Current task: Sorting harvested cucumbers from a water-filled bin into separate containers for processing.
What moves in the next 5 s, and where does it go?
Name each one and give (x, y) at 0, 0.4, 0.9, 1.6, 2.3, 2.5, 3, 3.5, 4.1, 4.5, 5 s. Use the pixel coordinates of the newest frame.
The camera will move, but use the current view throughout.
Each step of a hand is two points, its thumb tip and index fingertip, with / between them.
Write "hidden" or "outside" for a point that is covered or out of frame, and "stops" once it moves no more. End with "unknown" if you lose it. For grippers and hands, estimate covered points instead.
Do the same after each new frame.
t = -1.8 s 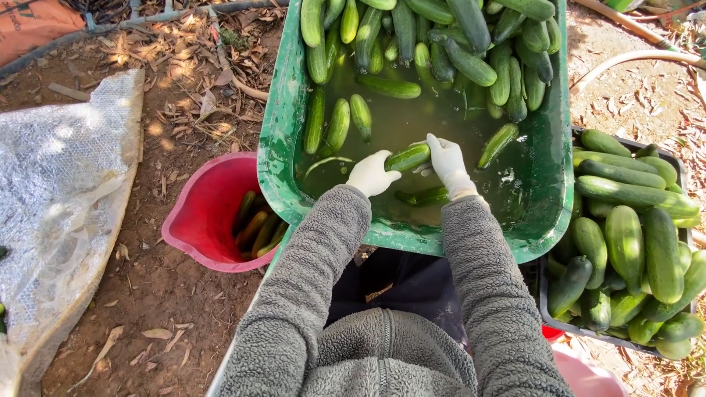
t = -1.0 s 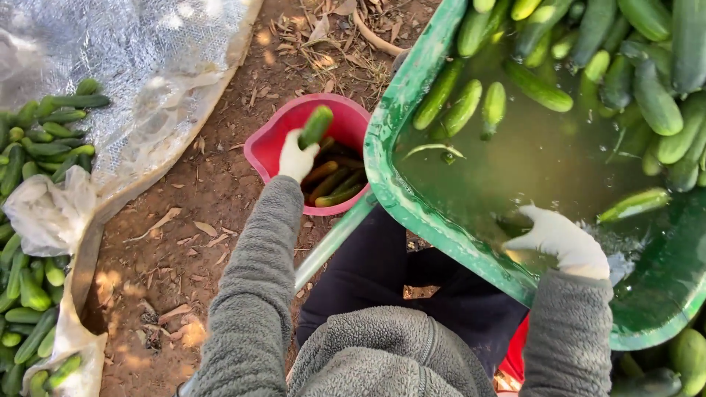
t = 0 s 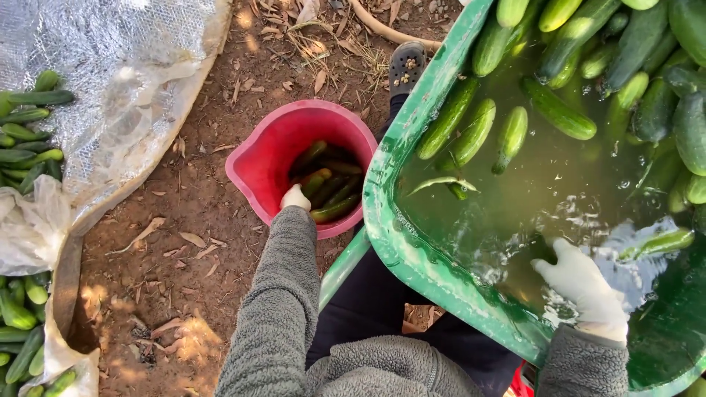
slim dark green cucumber: (544, 249) (560, 227) (536, 229) (529, 204) (533, 218) (531, 221) (527, 223) (537, 232) (552, 202) (487, 137) (267, 128)
left hand: (302, 202)/(300, 184) (289, 146)/(286, 129) (534, 240)/(548, 181) (514, 218)/(512, 192) (540, 252)/(523, 214) (519, 246)/(516, 205) (517, 249)/(525, 212) (527, 241)/(542, 235) (533, 227)/(538, 188) (487, 175)/(473, 118) (275, 146)/(254, 125)
right hand: (538, 260)/(549, 244) (542, 238)/(569, 226) (543, 220)/(574, 212) (556, 207)/(557, 204) (573, 197)/(555, 206) (556, 207)/(554, 206) (567, 207)/(556, 210) (555, 210)/(549, 215) (605, 216)/(593, 209) (611, 221)/(590, 207) (588, 215)/(571, 199)

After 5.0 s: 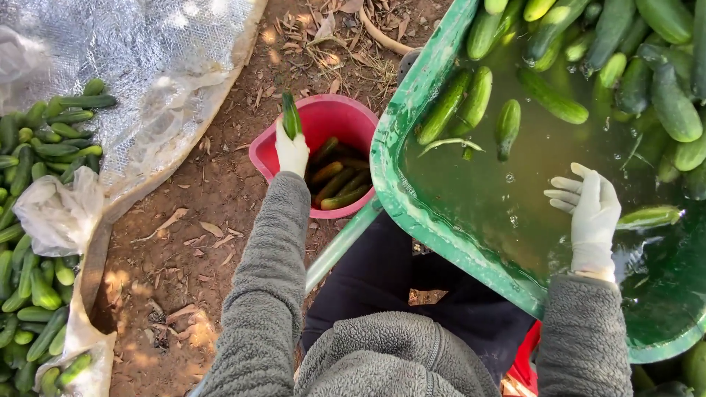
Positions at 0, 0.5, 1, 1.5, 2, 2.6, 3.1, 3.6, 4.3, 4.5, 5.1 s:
slim dark green cucumber: (291, 119) (307, 174) hidden hidden hidden hidden hidden hidden hidden hidden hidden
short green cucumber: (507, 129) (507, 129) (507, 129) (507, 129) (492, 124) (533, 191) (527, 191) (526, 193) (523, 197) (522, 199) (529, 199)
left hand: (298, 135)/(280, 116) (316, 189)/(292, 176) (323, 186)/(321, 185) (483, 125)/(495, 76) (480, 158)/(489, 108) (525, 189)/(520, 177) (525, 192)/(507, 189) (526, 183)/(523, 183) (502, 201)/(513, 179) (505, 206)/(508, 189) (525, 195)/(519, 197)
right hand: (589, 177)/(573, 166) (582, 172)/(567, 164) (571, 170)/(558, 167) (547, 186)/(557, 183) (544, 185)/(555, 182) (535, 190)/(552, 183) (534, 186)/(553, 181) (542, 177)/(541, 187) (547, 183)/(543, 197) (546, 184)/(545, 199) (547, 184)/(551, 195)

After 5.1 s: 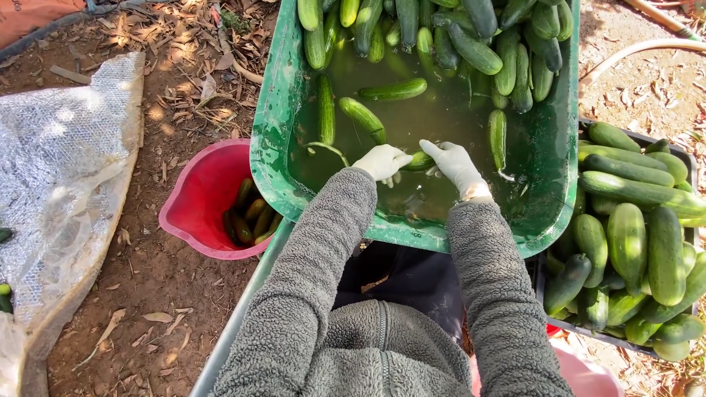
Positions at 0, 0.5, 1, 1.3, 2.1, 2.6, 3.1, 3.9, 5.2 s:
short green cucumber: (417, 161) (416, 166) (420, 153) (303, 96) (233, 210) (232, 203) hidden hidden hidden
curved green cucumber: (363, 118) (363, 118) (363, 118) (363, 118) (363, 118) (363, 118) (379, 131) (404, 153) (411, 158)
left hand: (409, 159)/(409, 162) (392, 178)/(408, 156) (422, 169)/(412, 145) (313, 122)/(298, 77) (238, 225)/(223, 209) (232, 219)/(227, 205) (197, 122)/(174, 98) (392, 168)/(402, 136) (382, 163)/(379, 156)
right hand: (419, 142)/(433, 151) (420, 147)/(432, 166) (421, 135)/(421, 147) (424, 137)/(421, 142) (415, 143)/(416, 149) (419, 148)/(422, 150) (387, 154)/(400, 136) (413, 150)/(413, 143) (431, 144)/(431, 140)

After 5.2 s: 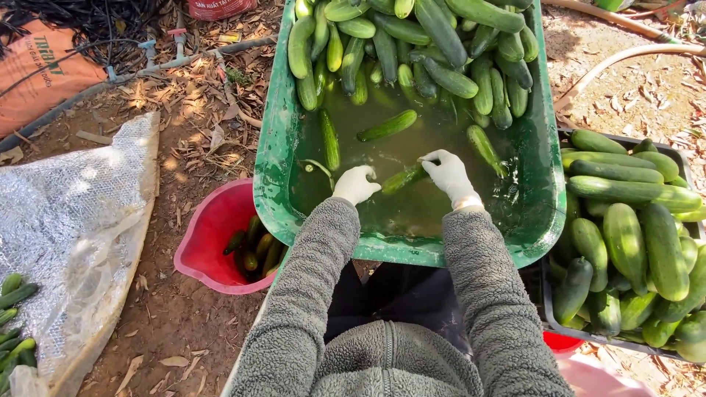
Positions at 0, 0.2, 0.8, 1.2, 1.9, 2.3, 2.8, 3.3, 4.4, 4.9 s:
left hand: (377, 187)/(374, 181) (369, 159)/(363, 142) (410, 204)/(401, 166) (409, 173)/(407, 169) (399, 202)/(392, 182) (395, 206)/(391, 181) (393, 193)/(402, 168) (400, 198)/(392, 178) (387, 198)/(392, 169) (400, 189)/(396, 169)
right hand: (422, 164)/(422, 161) (423, 161)/(419, 155) (420, 153)/(414, 149) (403, 155)/(414, 155) (397, 178)/(414, 174) (395, 178)/(412, 174) (399, 167)/(406, 169) (407, 160)/(409, 171) (400, 168)/(406, 170) (399, 176)/(409, 156)

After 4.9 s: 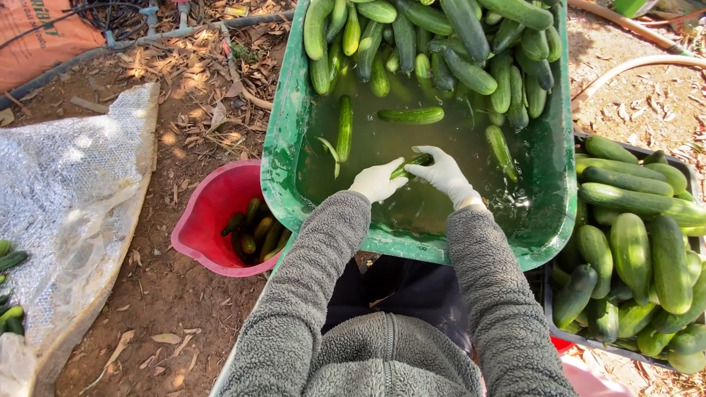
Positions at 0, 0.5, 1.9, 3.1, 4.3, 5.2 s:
light green cucumber: (501, 151) (501, 151) (501, 151) (419, 168) (413, 177) (412, 171)
left hand: (406, 181)/(403, 161) (401, 190)/(401, 162) (269, 248)/(258, 240) (410, 196)/(396, 155) (400, 195)/(404, 169) (394, 187)/(404, 163)
right hand: (406, 167)/(417, 148) (428, 146)/(422, 153) (450, 137)/(454, 135) (402, 168)/(430, 160) (431, 156)/(431, 166) (406, 165)/(420, 162)

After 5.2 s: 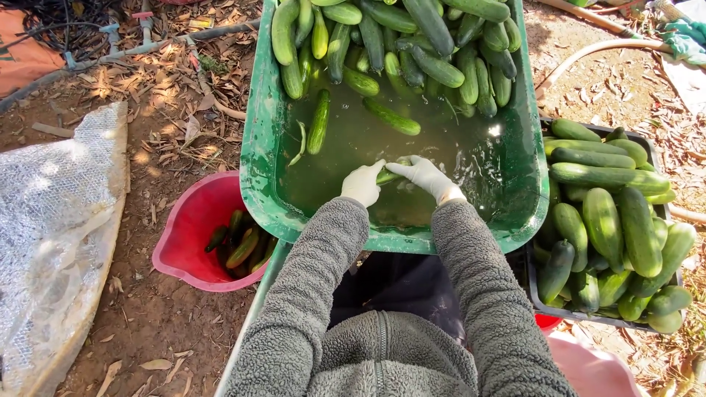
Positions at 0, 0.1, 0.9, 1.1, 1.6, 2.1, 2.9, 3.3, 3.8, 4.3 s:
left hand: (376, 188)/(383, 164) (382, 187)/(384, 163) (394, 179)/(387, 176) (387, 173)/(380, 175) (384, 179)/(377, 175) (385, 191)/(381, 175) (389, 197)/(384, 181) (382, 210)/(377, 193) (387, 191)/(376, 177) (380, 201)/(375, 182)
right hand: (385, 166)/(399, 162) (392, 156)/(402, 160) (402, 144)/(410, 146) (383, 160)/(407, 145) (387, 157)/(403, 147) (416, 148)/(412, 156) (417, 147)/(413, 159) (390, 152)/(398, 159) (410, 146)/(407, 165) (374, 170)/(398, 155)

